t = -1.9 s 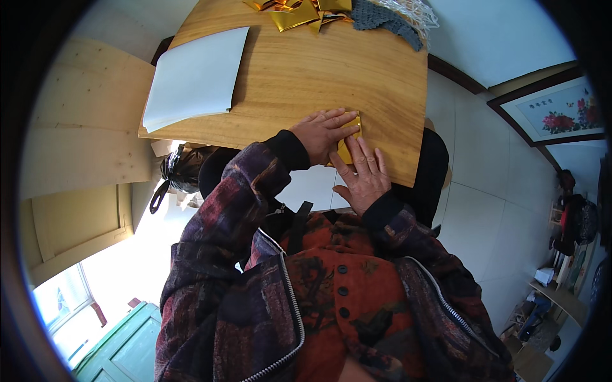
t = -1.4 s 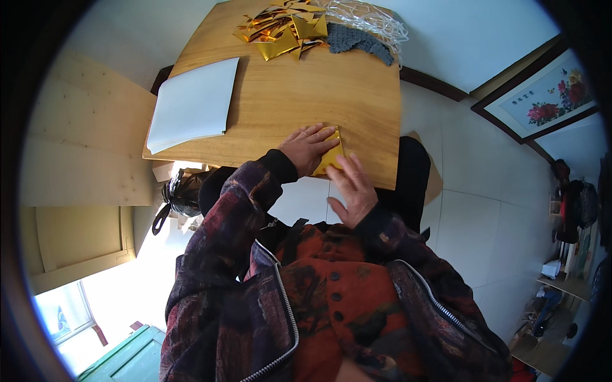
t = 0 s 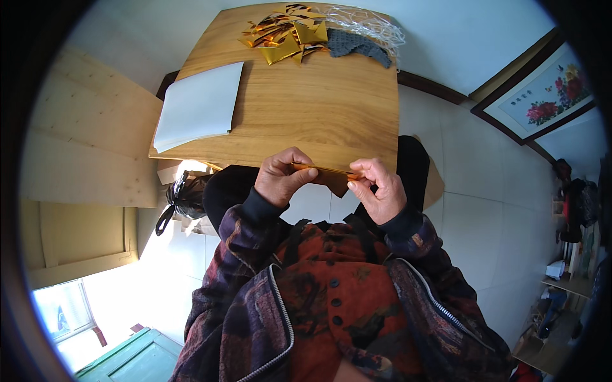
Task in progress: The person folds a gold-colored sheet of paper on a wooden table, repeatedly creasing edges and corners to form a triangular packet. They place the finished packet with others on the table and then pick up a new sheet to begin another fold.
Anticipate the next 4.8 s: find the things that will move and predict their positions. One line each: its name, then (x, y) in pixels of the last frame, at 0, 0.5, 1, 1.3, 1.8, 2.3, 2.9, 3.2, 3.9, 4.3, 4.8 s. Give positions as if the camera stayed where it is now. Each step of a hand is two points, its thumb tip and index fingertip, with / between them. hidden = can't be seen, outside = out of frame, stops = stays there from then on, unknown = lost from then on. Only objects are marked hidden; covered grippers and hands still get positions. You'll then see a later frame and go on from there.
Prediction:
folded gold paper packet: (329, 178) (329, 181) (329, 182) (328, 180) (326, 186) (326, 190) (326, 177) (327, 156) (332, 148) stops
left hand: (314, 174)/(310, 170) (315, 183)/(306, 182) (312, 177)/(306, 178) (320, 172)/(316, 170) (307, 168)/(320, 168) (309, 170)/(318, 173) (315, 161)/(323, 162) (310, 140)/(316, 141) (317, 141)/(321, 136) (323, 147)/(327, 136) (324, 159)/(336, 137)
right hand: (349, 182)/(353, 167) (350, 182)/(356, 177) (349, 177)/(356, 180) (344, 175)/(347, 174) (347, 178)/(343, 178) (341, 189)/(352, 194) (340, 155)/(349, 162) (345, 143)/(344, 144) (350, 159)/(351, 137) (338, 180)/(344, 142) (334, 195)/(342, 145)

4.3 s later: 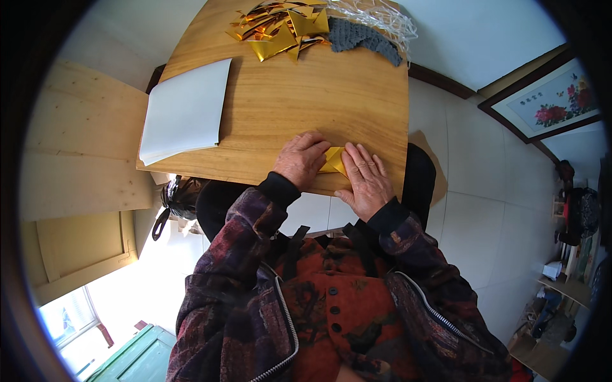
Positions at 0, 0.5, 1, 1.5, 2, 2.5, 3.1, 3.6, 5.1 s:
folded gold paper packet: (332, 161) (334, 165) (337, 167) (335, 162) (333, 158) (322, 159) (324, 157) (330, 155) (274, 16)
left hand: (322, 157)/(327, 144) (324, 169)/(337, 145) (339, 200)/(338, 151) unknown
right hand: (339, 192)/(346, 152) (334, 209)/(344, 156) (342, 206)/(345, 158) (348, 231)/(352, 185) (327, 195)/(334, 148) (328, 201)/(326, 156) (330, 202)/(322, 161) (331, 199)/(323, 160) (376, 170)/(376, 156)

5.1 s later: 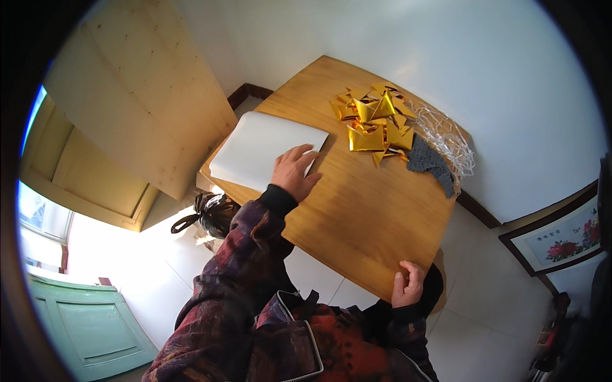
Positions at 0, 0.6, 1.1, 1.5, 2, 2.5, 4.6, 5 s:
gold foil sheet with white back: (265, 150) (265, 150) (265, 150) (271, 151) (271, 149) (271, 153) (390, 243) (385, 245)
left hand: (317, 175)/(316, 152) (276, 200)/(280, 181) (293, 203)/(291, 179) (291, 187)/(288, 183) (288, 186)/(284, 186) (285, 195)/(288, 182) (369, 302)/(389, 285) (326, 253)/(336, 244)
right hand: (399, 276)/(403, 265) (401, 273)/(406, 262) (401, 272)/(406, 261) (400, 272)/(405, 261) (400, 272)/(405, 262) (400, 272)/(405, 262) (392, 292)/(391, 286) (391, 291)/(390, 288)

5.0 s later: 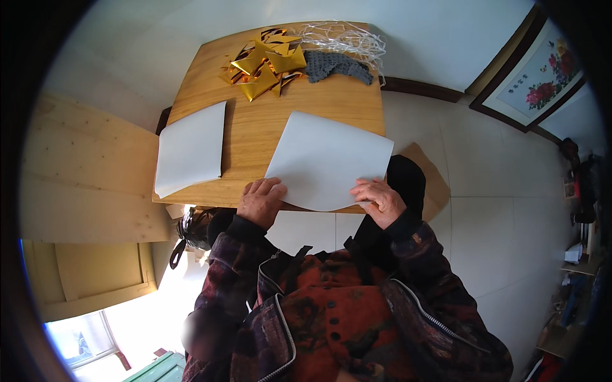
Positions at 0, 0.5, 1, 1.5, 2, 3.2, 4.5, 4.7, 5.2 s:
gold foil sheet with white back: (329, 162) (321, 171) (320, 176) (322, 176) (324, 170) stops
left hand: (280, 201)/(283, 188) (282, 221)/(288, 189) (274, 217)/(278, 212) (267, 176)/(266, 179) (269, 165)/(267, 174) (269, 169)/(263, 178) stops
right hand: (364, 203)/(360, 201) (358, 211)/(355, 209) (372, 207)/(370, 203) (375, 175)/(380, 167) stops

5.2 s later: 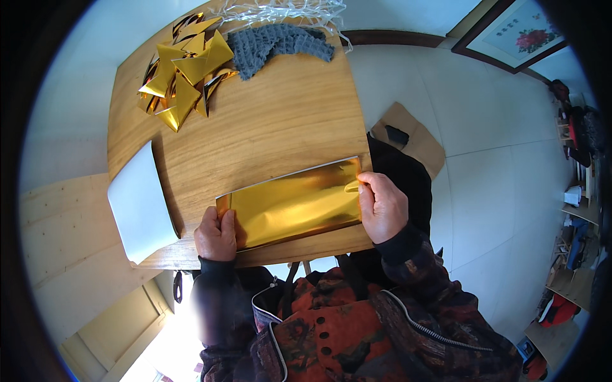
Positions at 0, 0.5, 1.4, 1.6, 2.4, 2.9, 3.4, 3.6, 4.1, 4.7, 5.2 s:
left hand: (228, 211)/(223, 222) (228, 210)/(223, 221) (236, 202)/(229, 208) (238, 198)/(230, 200) (231, 210)/(215, 192) (355, 239)/(335, 192) (245, 215)/(212, 197) (219, 204)/(205, 191) (224, 201)/(210, 189) stops
right hand: (362, 186)/(363, 177) (363, 186)/(363, 176) (364, 182)/(365, 175) (363, 178)/(361, 160) (340, 190)/(354, 156) (341, 190)/(351, 159) (339, 194)/(353, 160) stops

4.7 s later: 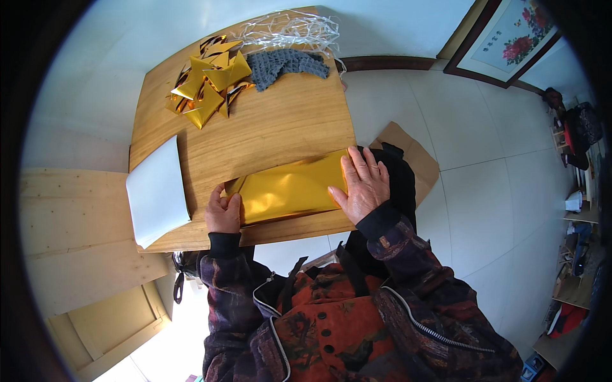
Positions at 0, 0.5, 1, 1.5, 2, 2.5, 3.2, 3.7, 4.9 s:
gold foil sheet with white back: (291, 189) (292, 190) (293, 187) (294, 181) (295, 186) (295, 189) (301, 194) (299, 198) (289, 189)
left hand: (235, 194)/(225, 184) (236, 195)/(225, 184) (237, 194)/(227, 182) (238, 188)/(223, 170) (354, 225)/(331, 181) (277, 251)/(241, 220) (301, 216)/(270, 183) (271, 217)/(240, 192) (337, 233)/(338, 196)
right hand: (333, 189)/(346, 158) (334, 189)/(347, 158) (335, 195)/(348, 154) (338, 197)/(351, 150) (346, 196)/(353, 150) (344, 199)/(352, 152) (347, 213)/(353, 159) (340, 217)/(351, 161) (324, 189)/(324, 162)

